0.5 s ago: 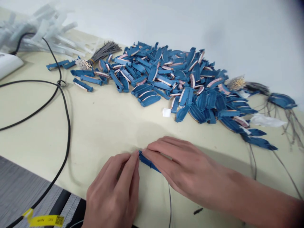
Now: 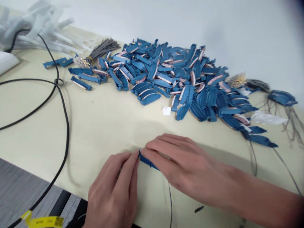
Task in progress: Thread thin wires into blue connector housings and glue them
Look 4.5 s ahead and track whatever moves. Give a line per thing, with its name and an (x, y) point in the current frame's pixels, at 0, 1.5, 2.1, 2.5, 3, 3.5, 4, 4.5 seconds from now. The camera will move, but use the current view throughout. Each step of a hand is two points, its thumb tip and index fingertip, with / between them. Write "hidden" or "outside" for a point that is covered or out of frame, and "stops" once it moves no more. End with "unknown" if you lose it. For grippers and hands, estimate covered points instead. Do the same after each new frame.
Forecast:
blue connector housing with thin wires: (151, 162) (148, 162) (147, 163) (143, 158) (142, 159) (141, 159) (141, 159) (143, 161)
right hand: (160, 153)/(152, 164) (161, 153)/(147, 161) (154, 155)/(145, 158) (159, 157)/(145, 158) (150, 151)/(142, 157) (160, 156)/(144, 157) (156, 161)/(139, 154) (151, 155)/(141, 152)

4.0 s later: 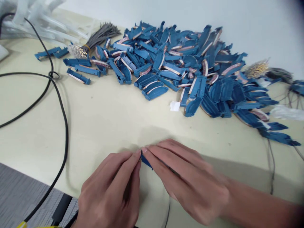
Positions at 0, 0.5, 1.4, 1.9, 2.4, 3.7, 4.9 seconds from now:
blue connector housing with thin wires: (148, 162) (150, 165) (155, 169) (153, 167) (153, 167) (152, 164) (160, 173)
left hand: (133, 163)/(141, 155) (135, 163)/(144, 155) (135, 166)/(147, 160) (136, 167)/(148, 160) (134, 170)/(147, 164) (134, 168)/(145, 160) (140, 170)/(147, 163)
right hand: (165, 165)/(145, 157) (160, 159)/(148, 154) (165, 163)/(151, 159) (165, 158)/(156, 169) (168, 170)/(154, 161) (164, 166)/(152, 163) (161, 164)/(155, 166)

